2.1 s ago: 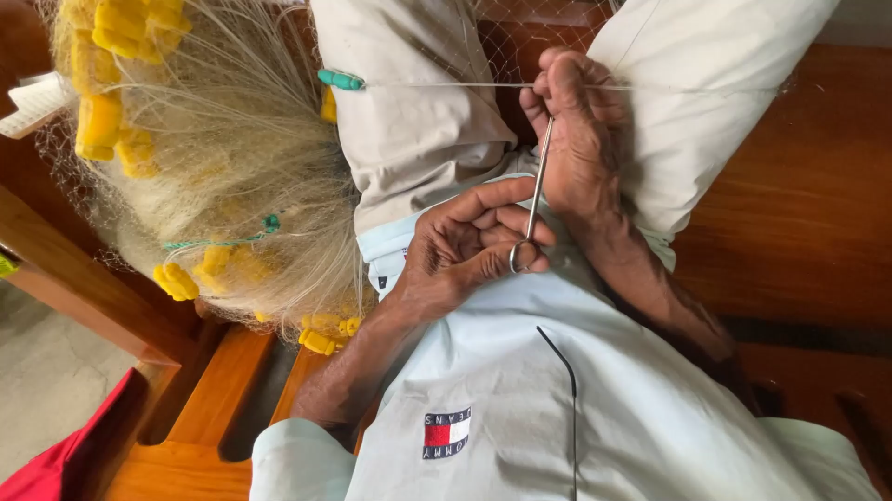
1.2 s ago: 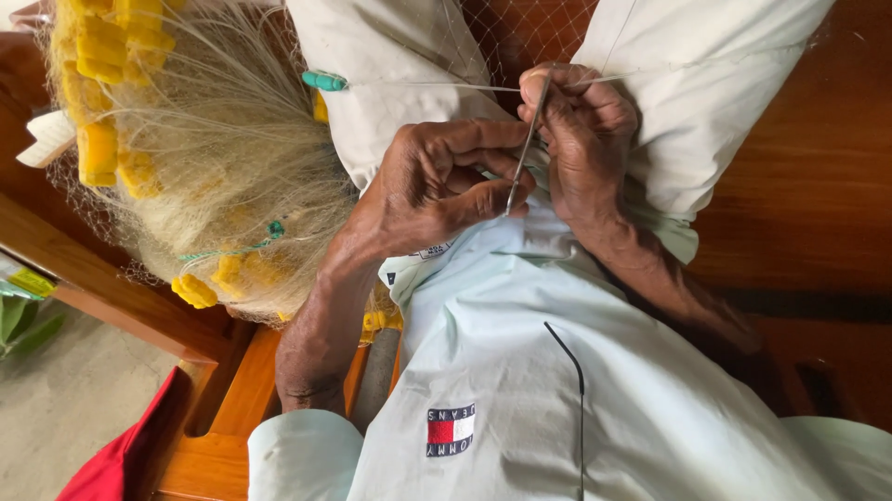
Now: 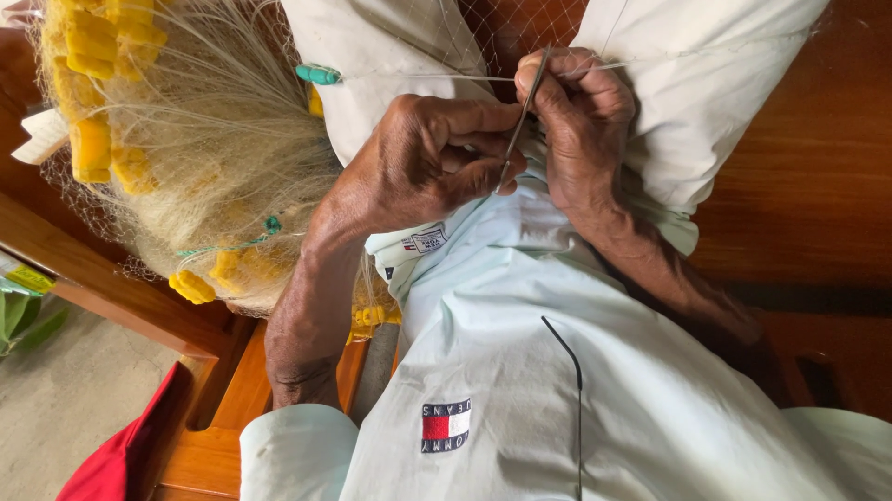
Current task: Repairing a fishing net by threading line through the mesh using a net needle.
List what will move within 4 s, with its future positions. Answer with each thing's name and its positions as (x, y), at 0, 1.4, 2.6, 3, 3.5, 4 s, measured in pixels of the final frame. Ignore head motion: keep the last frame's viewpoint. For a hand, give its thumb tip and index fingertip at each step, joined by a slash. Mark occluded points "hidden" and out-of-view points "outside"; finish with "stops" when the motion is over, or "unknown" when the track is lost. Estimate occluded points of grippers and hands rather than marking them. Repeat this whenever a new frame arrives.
small metal scissors: (520, 125) (487, 153) (519, 123) (504, 121) (502, 114) (443, 150)
fishing net section with green sinker: (507, 72) (468, 53) (473, 61) (464, 68) (471, 60) (478, 28)
left hand: (516, 173)/(530, 119) (489, 206)/(508, 139) (524, 172)/(536, 116) (510, 172)/(525, 119) (513, 166)/(528, 108) (461, 198)/(459, 134)
right hand: (526, 73)/(531, 70) (526, 38)/(527, 42) (497, 120)/(519, 86) (495, 84)/(513, 85) (519, 65)/(529, 74) (464, 101)/(477, 64)

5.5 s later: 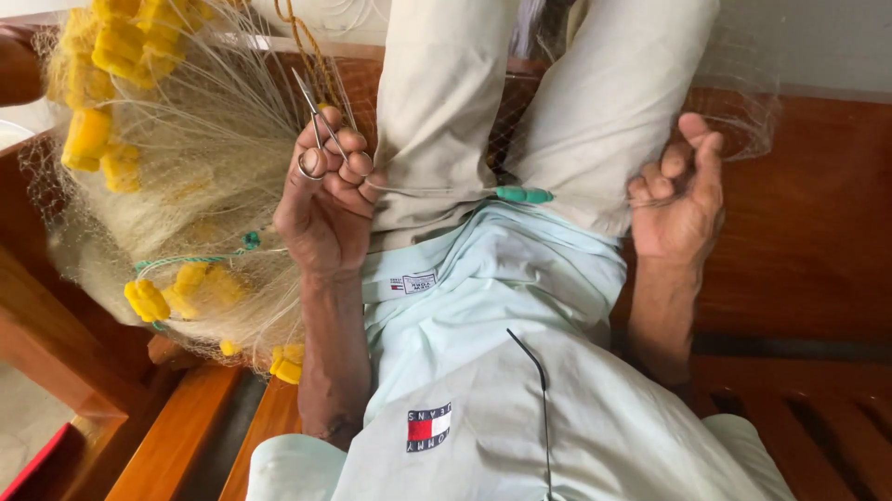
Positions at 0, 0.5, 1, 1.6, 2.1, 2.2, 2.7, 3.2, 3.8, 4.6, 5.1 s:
small metal scissors: (323, 132) (317, 99) (339, 81) (329, 77) (318, 89) (320, 87) (319, 95) (335, 151) (372, 228) (454, 206) (469, 196)
fishing net section with green sinker: (524, 189) (512, 170) (509, 184) (509, 184) (509, 184) (509, 184) (500, 179) (510, 171) (473, 153) (471, 139) (470, 143)
left hand: (318, 158)/(335, 115) (334, 112)/(323, 93) (359, 98)/(348, 78) (338, 85)/(353, 86) (331, 83)/(363, 74) (328, 82)/(353, 76) (334, 94)/(344, 77) (360, 179)/(334, 150) (380, 272)/(402, 191) (459, 253)/(471, 198) (465, 226)/(494, 190)
right hand: (717, 139)/(687, 122) (672, 117)/(783, 130) (683, 149)/(702, 123) (529, 220)/(509, 226) (485, 37)/outside (460, 34)/outside (471, 51)/(456, 30) (491, 52)/(493, 30) (448, 74)/(445, 63) (483, 135)/(475, 110) (488, 124)/(478, 131)

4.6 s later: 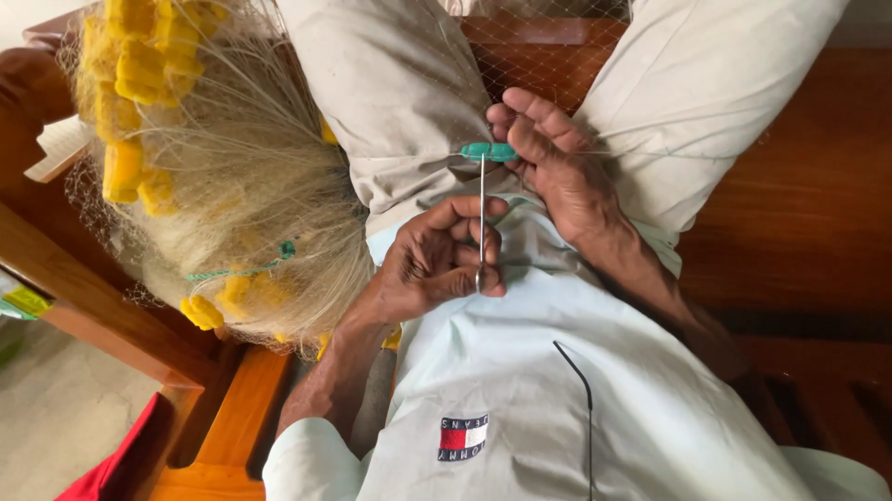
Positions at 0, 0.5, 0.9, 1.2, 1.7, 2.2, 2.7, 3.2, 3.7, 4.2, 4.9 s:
small metal scissors: (482, 225) (500, 211) (503, 192) (500, 185) (502, 187) (500, 185) (490, 207) (502, 184) (507, 154) (503, 154) (442, 199)
fishing net section with green sinker: (502, 147) (500, 152) (488, 160) (486, 163) (478, 168) (473, 169) (492, 171) (514, 178) (511, 175) (503, 175) (489, 171)
left hand: (487, 281)/(502, 213) (494, 251)/(528, 199) (497, 226)/(533, 177) (495, 218)/(528, 170) (497, 218)/(529, 169) (500, 223)/(526, 168) (510, 266)/(498, 187) (508, 238)/(485, 163) (499, 233)/(489, 156) (492, 236)/(488, 159) (454, 244)/(444, 180)
right hand: (516, 136)/(509, 96) (522, 120)/(512, 123) (524, 118)/(510, 146) (526, 118)/(511, 141) (519, 125)/(502, 154) (514, 122)/(505, 151) (527, 135)/(516, 147) (529, 146)/(515, 155) (520, 147)/(519, 149) (517, 149)/(517, 157) (525, 139)/(518, 142)

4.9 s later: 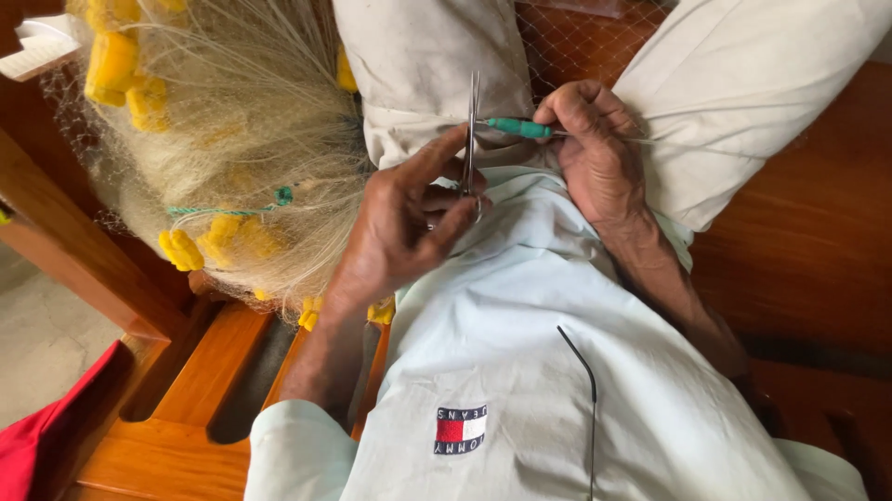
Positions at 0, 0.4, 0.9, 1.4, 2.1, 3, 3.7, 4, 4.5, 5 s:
small metal scissors: (470, 150) (495, 157) (506, 153) (502, 147) (513, 138) (563, 159) (563, 157) (565, 155) (567, 155) (557, 157)
fishing net section with green sinker: (527, 125) (526, 132) (529, 130) (529, 132) (537, 130) (543, 129) stops
left hand: (476, 202)/(476, 130) (486, 218)/(504, 149) (496, 207)/(529, 166) (504, 195)/(528, 163) (498, 194)/(536, 149) (541, 213)/(554, 180) (549, 198)/(583, 165) (554, 193)/(580, 157) (555, 194)/(583, 167) (544, 196)/(576, 165)
right hand: (565, 102)/(553, 107) (534, 103)/(530, 96) (542, 103)/(534, 98) (542, 100)/(536, 100) (545, 101)/(539, 102) (580, 111)/(572, 102) (579, 110)/(565, 114) (577, 109)/(566, 103) (575, 111)/(565, 113) (572, 117)/(564, 116)

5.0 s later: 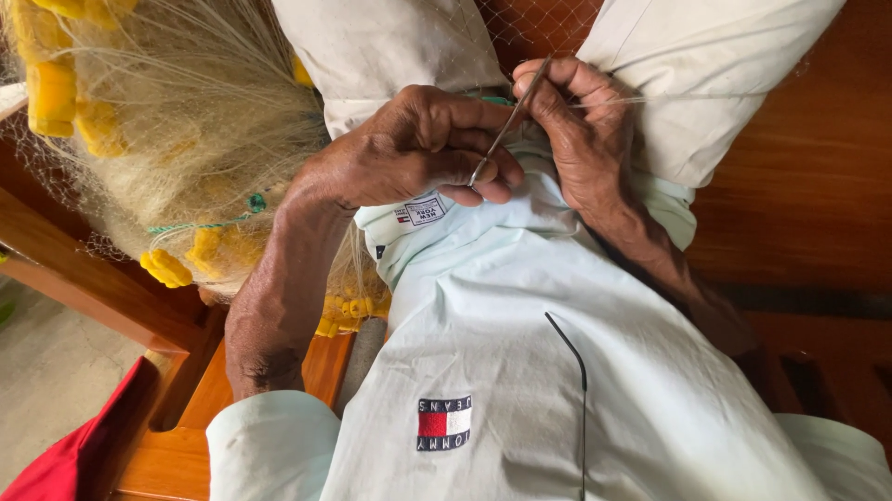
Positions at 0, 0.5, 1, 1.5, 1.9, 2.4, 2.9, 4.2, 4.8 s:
small metal scissors: (507, 125) (495, 184) (524, 195) (552, 207) (544, 193) (540, 171) (527, 152) (562, 158) (568, 153)
fishing net section with green sinker: (505, 97) (531, 107) (540, 110) (550, 115) (553, 113) (549, 116) (552, 114) (547, 109) (547, 104)
left hand: (496, 170)/(533, 131) (483, 238)/(509, 170) (520, 246)/(536, 180) (542, 258)/(567, 191) (540, 246)/(556, 182) (538, 232)/(547, 156) (534, 208)/(536, 140) (563, 218)/(576, 152) (549, 190)/(554, 193)
right hand: (525, 79)/(519, 79) (609, 118)/(594, 96) (579, 105)/(575, 102) (574, 141)/(586, 95) (627, 85)/(593, 75) (606, 95)/(594, 95) (591, 83)/(591, 87) (605, 89)/(600, 100) (599, 93)/(599, 95)

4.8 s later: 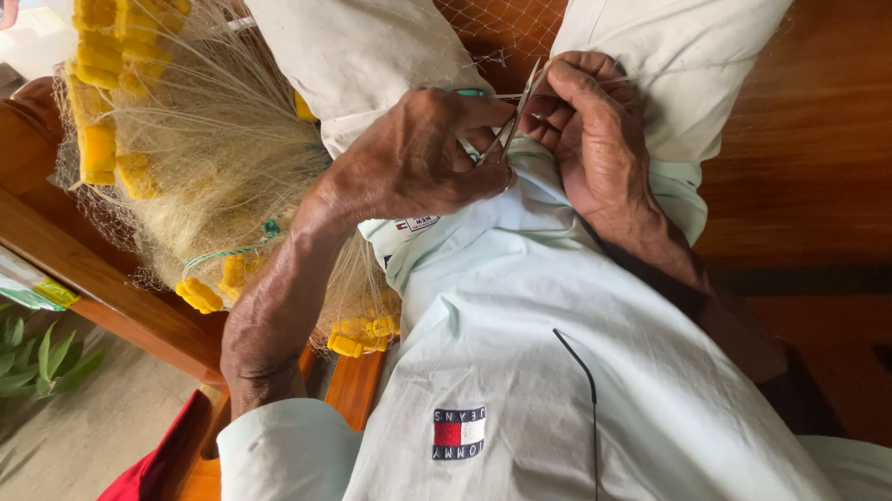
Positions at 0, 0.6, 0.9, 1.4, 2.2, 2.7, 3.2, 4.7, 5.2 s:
small metal scissors: (513, 125) (507, 113) (507, 115) (506, 117) (496, 126) (493, 144) (511, 147) (522, 126) (513, 125)
left hand: (502, 165)/(509, 167) (490, 153)/(492, 146) (490, 157)/(501, 141) (474, 155)/(526, 116) (459, 158)/(493, 143) (488, 208)/(505, 134) (515, 208)/(525, 141) (496, 178)/(493, 174) (498, 173)/(497, 181)

